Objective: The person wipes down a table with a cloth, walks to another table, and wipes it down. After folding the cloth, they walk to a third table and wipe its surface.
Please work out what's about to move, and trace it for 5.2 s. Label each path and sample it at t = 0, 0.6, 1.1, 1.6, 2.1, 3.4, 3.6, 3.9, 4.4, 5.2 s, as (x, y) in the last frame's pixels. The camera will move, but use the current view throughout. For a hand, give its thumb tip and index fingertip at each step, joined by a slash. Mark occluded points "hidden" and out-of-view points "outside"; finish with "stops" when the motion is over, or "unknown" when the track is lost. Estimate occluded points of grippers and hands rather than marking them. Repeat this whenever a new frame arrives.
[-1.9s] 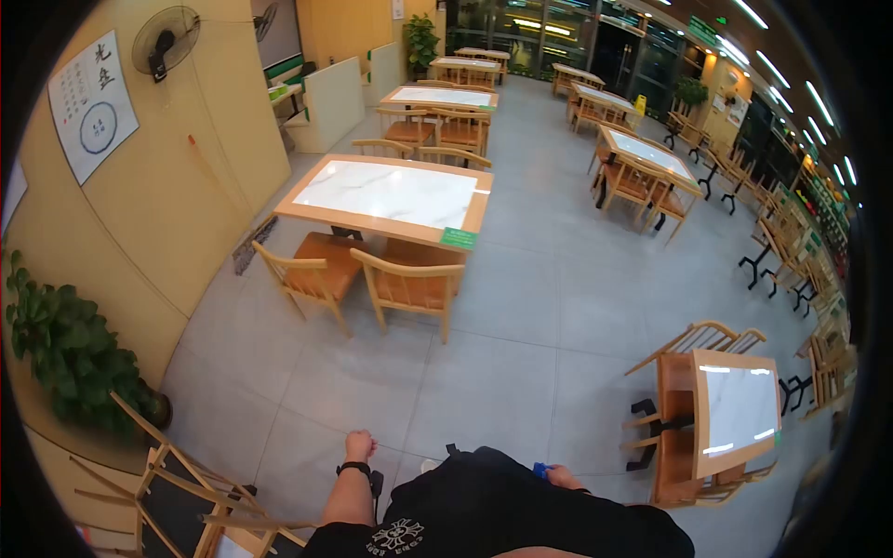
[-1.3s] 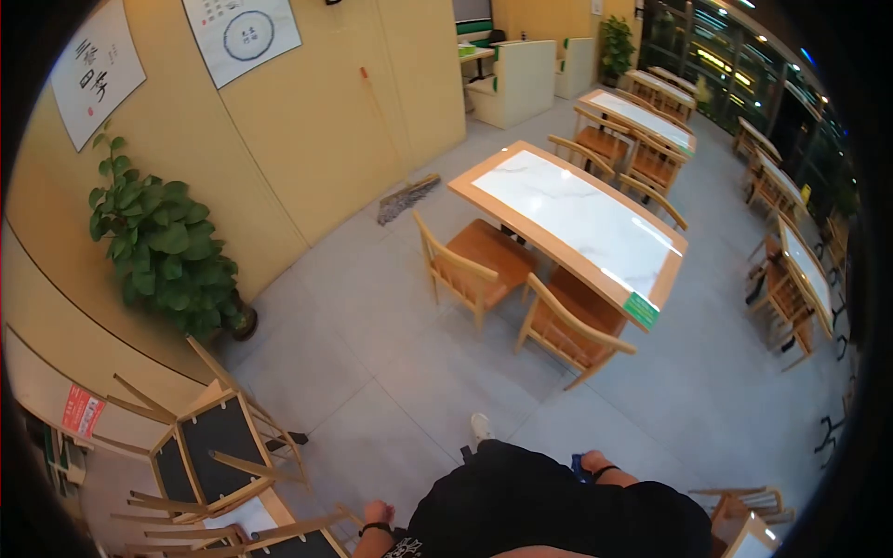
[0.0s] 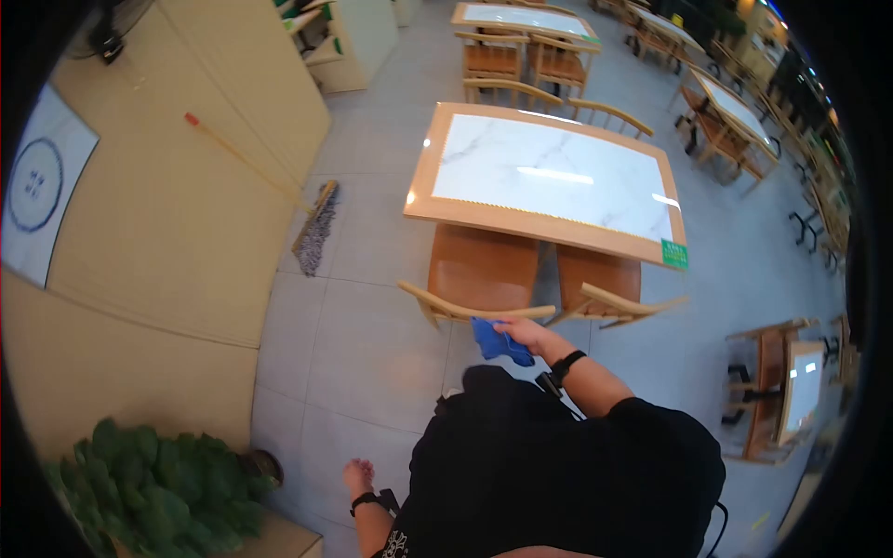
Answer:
blue cleaning cloth: (498, 342) (441, 248) (455, 207) (446, 185) (455, 185) (463, 125) stops
left hand: (359, 459)/(364, 460) (320, 411)/(321, 413) (277, 324)/(279, 328) (288, 222)/(288, 229) (396, 120)/(394, 123) (464, 104)/(457, 112) (464, 104)/(458, 113) (464, 105)/(455, 111) (462, 103)/(455, 110) (462, 102)/(462, 103)
right hand: (494, 327)/(482, 327) (451, 231)/(434, 230) (467, 195)/(455, 190) (428, 180)/(444, 172) (436, 175)/(451, 168) (449, 111)/(464, 110) (456, 162)/(465, 171) (448, 220)/(442, 229) stops

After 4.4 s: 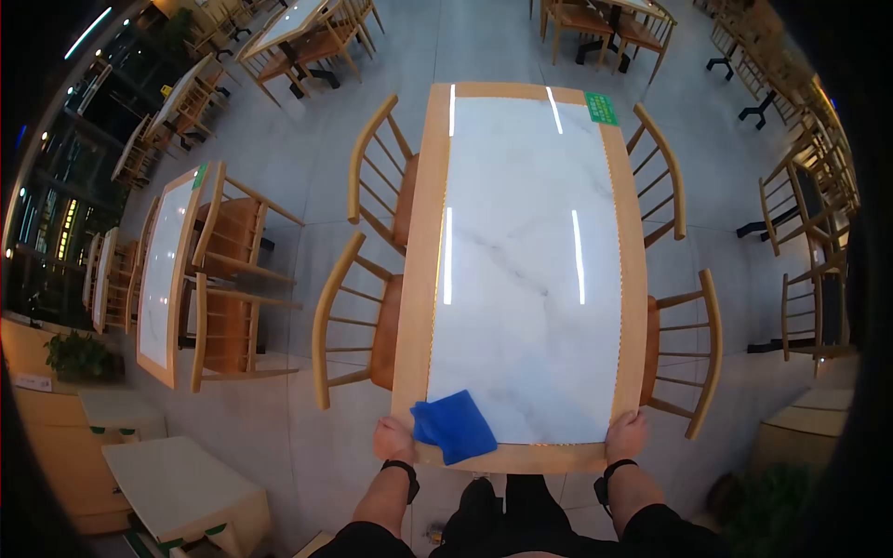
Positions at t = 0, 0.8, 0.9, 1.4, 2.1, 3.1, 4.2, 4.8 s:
blue cleaning cloth: (453, 425) (453, 425) (453, 425) (442, 419) (434, 409) (435, 424) (417, 379) (411, 440)
left hand: (384, 416)/(393, 425) (383, 417)/(378, 414) (408, 424)/(393, 414) (482, 424)/(459, 403) (451, 409)/(443, 399) (460, 441)/(447, 420) (441, 373)/(426, 350) (433, 443)/(418, 422)

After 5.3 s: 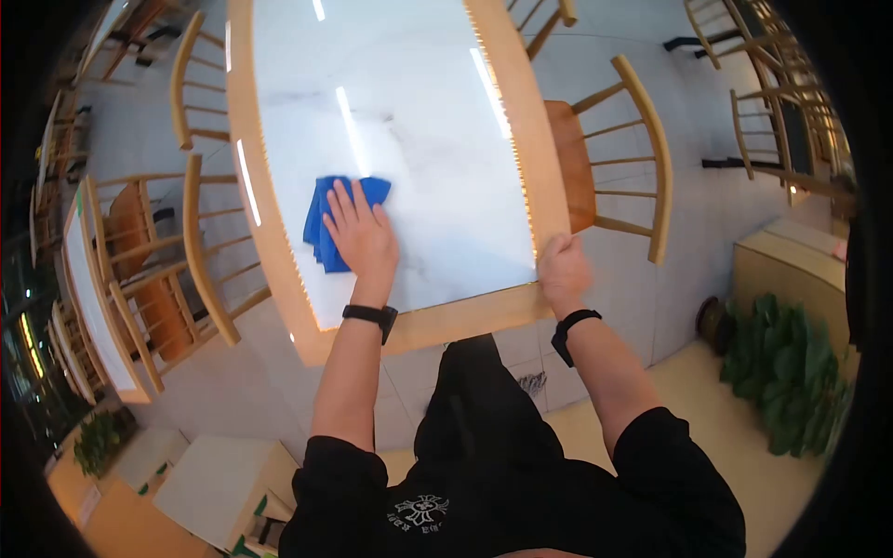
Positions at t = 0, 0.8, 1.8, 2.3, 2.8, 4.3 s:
blue cleaning cloth: (343, 220) (507, 217) (298, 251) (250, 167) (249, 165) (338, 175)
left hand: (376, 206)/(356, 181) (531, 258)/(548, 231) (322, 232)/(294, 213) (266, 145)/(240, 138) (266, 144)/(240, 137) (373, 175)/(355, 143)
right hand: (567, 236)/(569, 248) (566, 234)/(565, 248) (567, 233)/(566, 246) (567, 236)/(567, 248) (566, 182)/(565, 198) (563, 177)/(562, 193)

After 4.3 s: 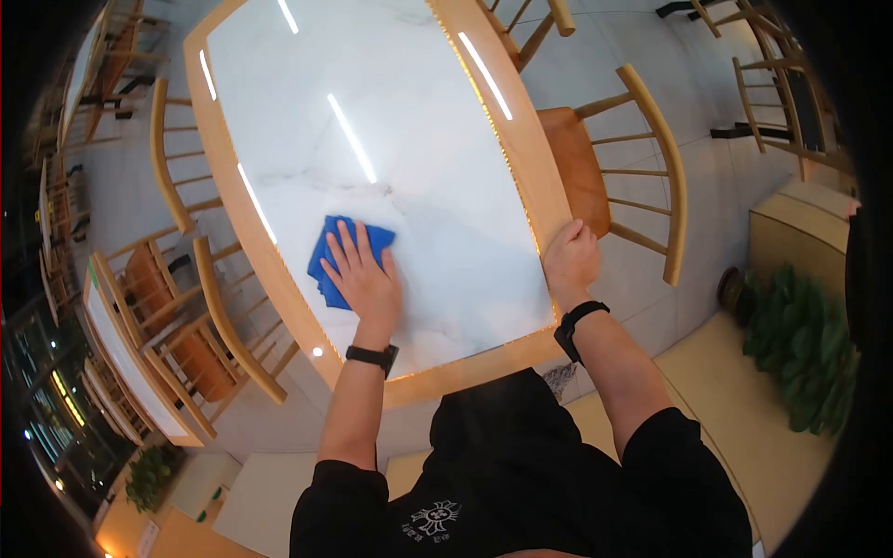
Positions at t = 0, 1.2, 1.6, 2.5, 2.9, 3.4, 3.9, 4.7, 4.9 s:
blue cleaning cloth: (349, 258) (501, 177) (452, 341) (306, 87) (334, 138) (379, 359) (320, 347) (227, 170) (233, 193)
left hand: (383, 250)/(359, 222) (528, 215)/(546, 183) (474, 372)/(492, 345) (336, 72)/(320, 49) (367, 140)/(361, 108) (413, 364)/(391, 341) (342, 331)/(309, 319) (237, 156)/(213, 151) (246, 184)/(220, 176)

